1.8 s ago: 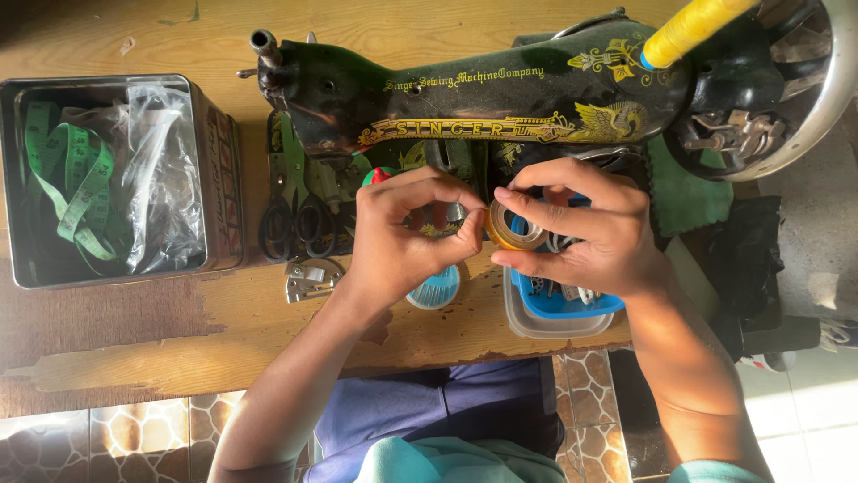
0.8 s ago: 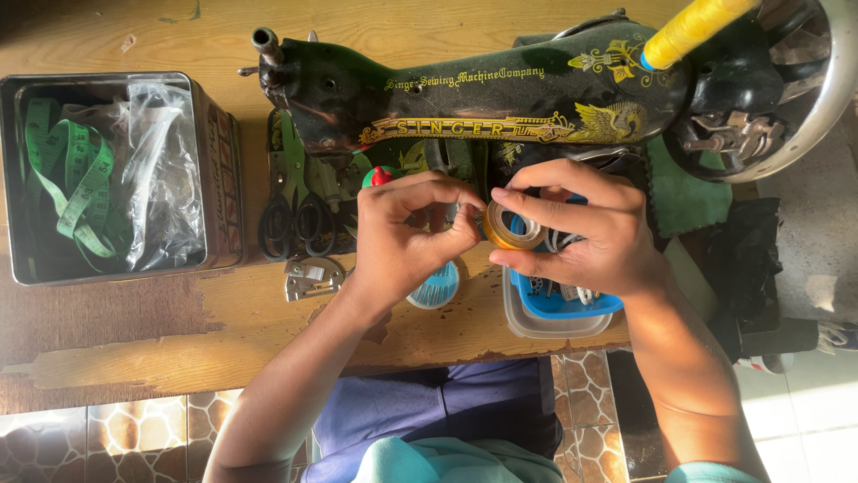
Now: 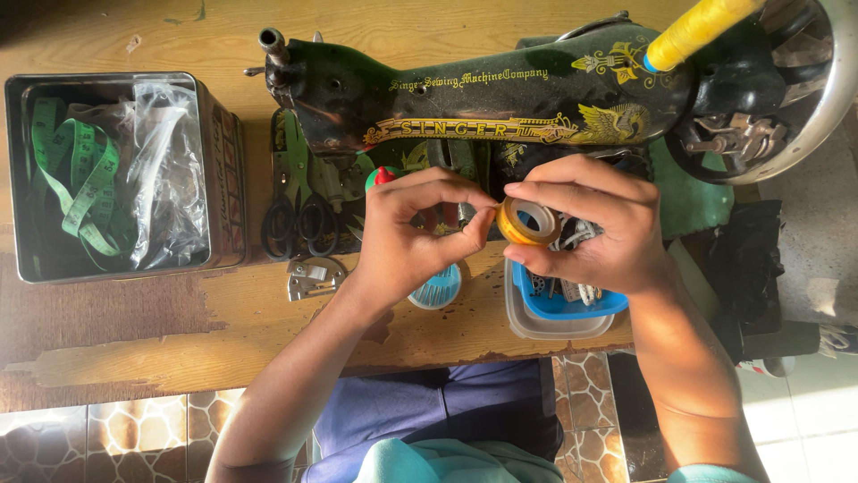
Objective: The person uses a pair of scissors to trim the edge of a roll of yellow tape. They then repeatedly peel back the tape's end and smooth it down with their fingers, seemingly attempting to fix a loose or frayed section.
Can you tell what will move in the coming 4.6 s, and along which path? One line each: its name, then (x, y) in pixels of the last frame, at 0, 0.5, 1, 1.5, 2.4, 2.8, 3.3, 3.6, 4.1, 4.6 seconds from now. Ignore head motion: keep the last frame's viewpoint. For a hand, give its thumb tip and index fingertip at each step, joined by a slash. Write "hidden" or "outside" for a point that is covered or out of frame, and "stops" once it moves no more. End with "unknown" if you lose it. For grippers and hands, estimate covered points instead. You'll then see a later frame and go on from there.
roll of yellow tape: (528, 221) (518, 228) (516, 227) (520, 225) (528, 191) (533, 195) (541, 181) (532, 191) (520, 209) (509, 217)
left hand: (486, 220)/(487, 206) (484, 219)/(480, 205) (480, 217)/(479, 208) (479, 217)/(483, 207) (482, 210)/(486, 187) (497, 238)/(513, 198) (494, 238)/(508, 219) (482, 211)/(480, 171) (489, 230)/(483, 197) (491, 246)/(468, 207)
right hand: (502, 245)/(515, 184) (493, 251)/(506, 190) (492, 253)/(502, 193) (498, 250)/(507, 189) (513, 226)/(526, 159) (509, 234)/(535, 169) (522, 218)/(550, 168) (541, 232)/(542, 168) (531, 243)/(509, 197) (520, 245)/(495, 209)

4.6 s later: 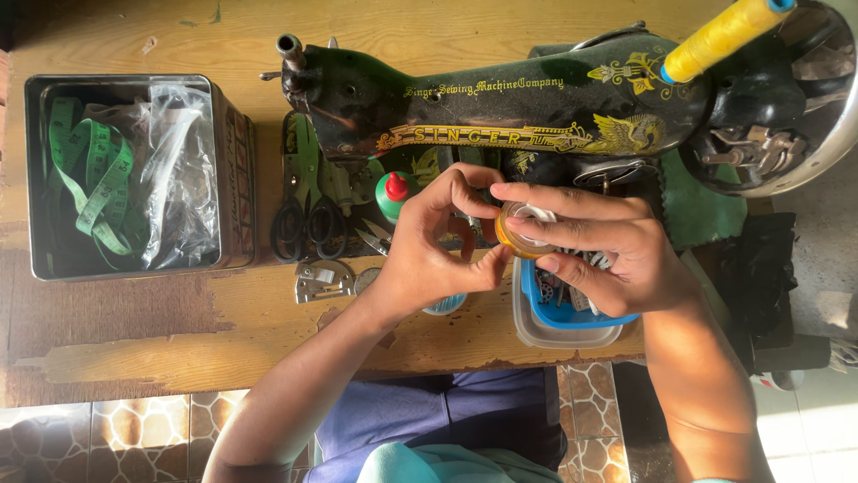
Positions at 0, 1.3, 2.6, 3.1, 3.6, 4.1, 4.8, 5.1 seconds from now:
roll of yellow tape: (527, 228) (315, 276) (386, 320) (414, 319) (420, 330) (418, 330) stops
small metal thread snips: (377, 239) (377, 239) (406, 276) (474, 337) (475, 331) (459, 322) stops
left hand: (507, 257)/(485, 217) (333, 299)/(306, 284) (410, 344)/(384, 321) (429, 354)/(422, 292) (429, 363)/(426, 304) (413, 350)/(421, 315) (408, 339)/(414, 315) (407, 339)/(410, 327)
right hand: (537, 256)/(513, 221) (453, 325)/(439, 307) (417, 290)/(424, 283) (472, 351)/(484, 311) (442, 352)/(465, 311) (424, 345)/(439, 301) (421, 341)/(435, 301) (418, 342)/(431, 302)

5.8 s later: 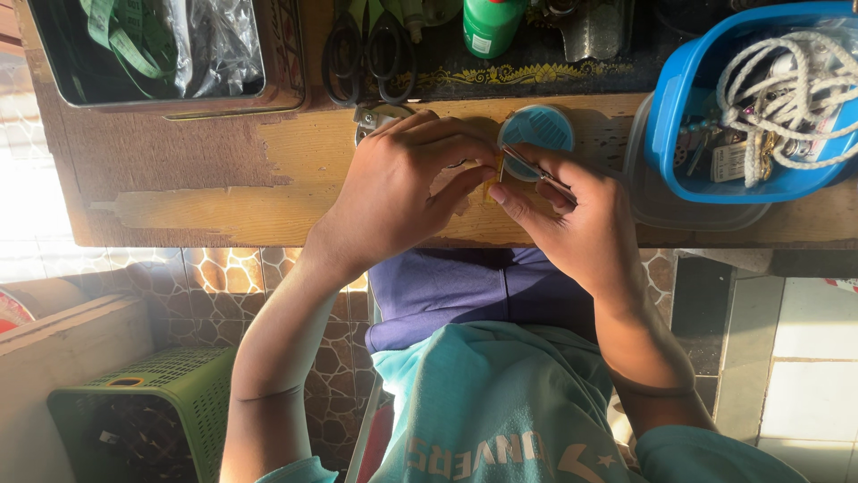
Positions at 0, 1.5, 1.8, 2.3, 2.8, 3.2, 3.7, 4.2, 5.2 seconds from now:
roll of yellow tape: (493, 172) (489, 171) (486, 169) (490, 165) (488, 165) (488, 165) (485, 170) (487, 169) (474, 169)
left hand: (487, 178)/(488, 161) (488, 157)/(488, 143) (486, 157)/(489, 144) (485, 156)/(491, 142) (485, 159)/(493, 145) (485, 158)/(494, 144) (485, 160)/(494, 143) (485, 162)/(493, 145) (465, 126)/(466, 116)
right hand: (494, 193)/(515, 147) (532, 200)/(540, 155) (529, 201)/(537, 159) (529, 199)/(540, 160) (523, 202)/(533, 160) (518, 201)/(528, 162) (520, 199)/(530, 166) (517, 198)/(529, 167) (513, 196)/(532, 157)

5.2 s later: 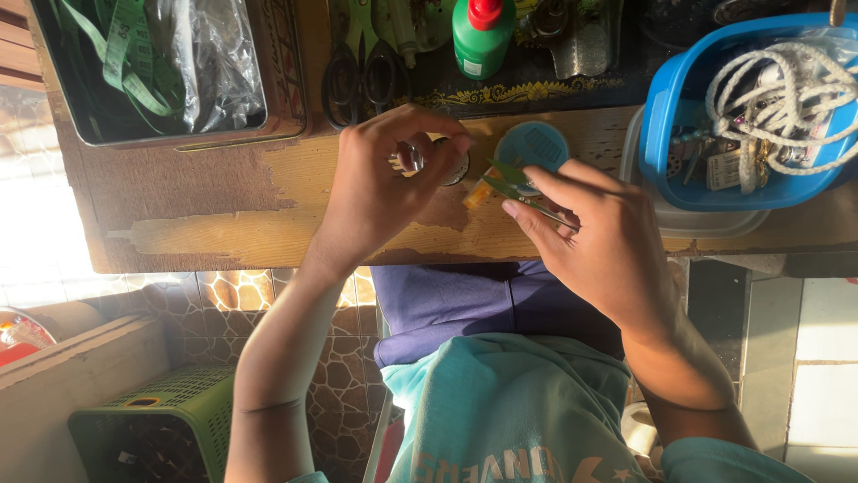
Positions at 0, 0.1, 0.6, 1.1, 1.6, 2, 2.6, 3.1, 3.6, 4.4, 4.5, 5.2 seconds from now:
small metal thread snips: (526, 195) (527, 191) (526, 148) (504, 134) (554, 163) stops
left hand: (459, 145)/(459, 135) (450, 137)/(450, 130) (429, 129)/(427, 120) (430, 151)/(426, 150) (418, 168)/(417, 158) (425, 178)/(425, 166) (523, 189)/(526, 173) (616, 103)/(611, 82) (622, 50)/(630, 27) (598, 76)/(612, 81) (600, 76)/(619, 70) (590, 57)/(590, 47)
right hand: (509, 210)/(526, 172) (510, 206)/(528, 166) (522, 158)/(540, 115) (510, 144)/(527, 117) (505, 204)/(491, 185) (487, 205)/(482, 174) (545, 184)/(560, 162) (651, 96)/(676, 74) (690, 48)/(700, 29) (645, 69)/(655, 48) (642, 61)/(652, 35) (667, 9)/outside

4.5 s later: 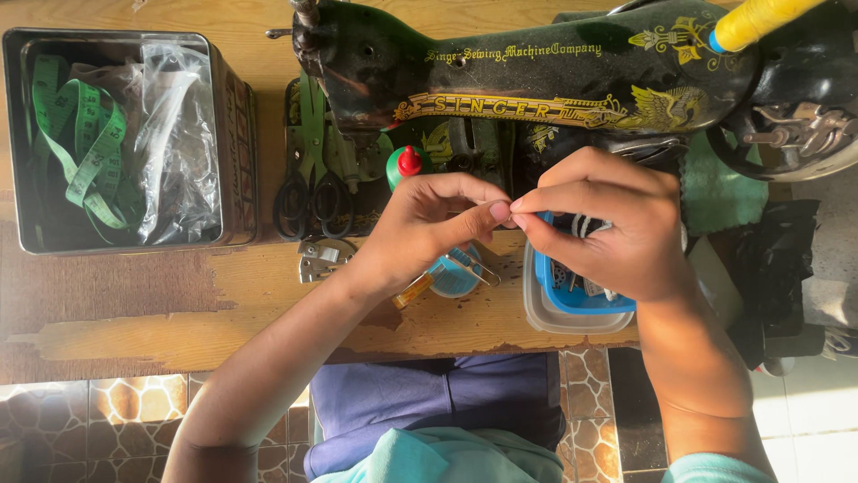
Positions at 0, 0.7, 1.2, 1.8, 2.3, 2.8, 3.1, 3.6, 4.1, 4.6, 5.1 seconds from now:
roll of yellow tape: (413, 290) (413, 290) (413, 290) (413, 290) (413, 290) (507, 232) (525, 189) (521, 198) (517, 210) (529, 223) (506, 221)
left hand: (498, 213)/(511, 209) (492, 201)/(492, 194) (487, 201)/(483, 204) (409, 209)/(409, 205) (381, 273)/(371, 271) (436, 239)/(441, 223) (489, 209)/(471, 162) (484, 219)/(482, 179) (493, 241)/(489, 175) (490, 227)/(486, 185) (508, 259)/(507, 227)
right hand: (522, 208)/(523, 197) (531, 181)/(535, 173) (523, 193)/(521, 184) (508, 206)/(507, 204) (433, 315)/(419, 283) (524, 244)/(537, 215) (556, 199)/(567, 171) (536, 192)/(549, 176) (535, 206)/(536, 181) (535, 212)/(540, 182) (521, 216)/(534, 193)

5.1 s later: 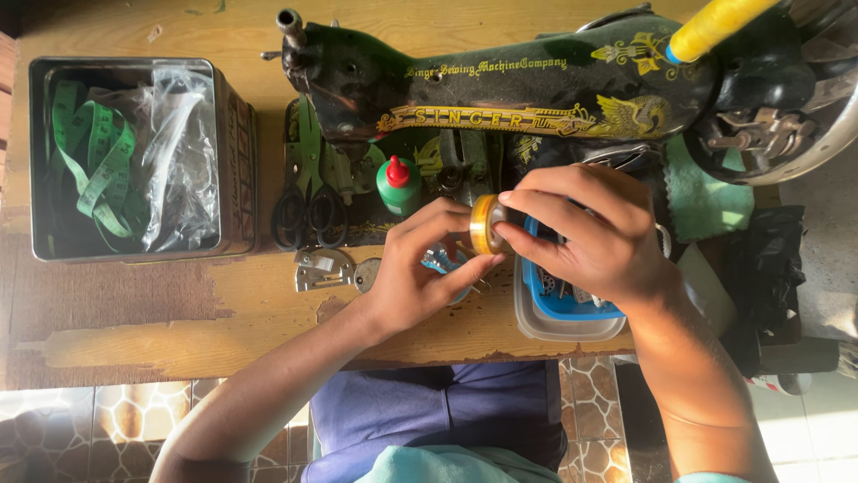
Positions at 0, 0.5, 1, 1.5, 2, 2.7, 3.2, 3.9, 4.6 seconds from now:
left hand: (493, 263)/(490, 231) (496, 267)/(495, 234) (488, 264)/(479, 261) (450, 221)/(483, 218) (484, 259)/(494, 239) (464, 235)/(481, 235) (481, 251)/(480, 243) (479, 243)/(474, 214) (467, 227)/(477, 203)
right hand: (502, 219)/(512, 194) (496, 227)/(496, 191) (501, 228)/(506, 201) (515, 208)/(535, 195) (507, 217)/(532, 200) (506, 219)/(500, 190) (504, 221)/(498, 191) (496, 232)/(506, 214) (500, 231)/(495, 205)

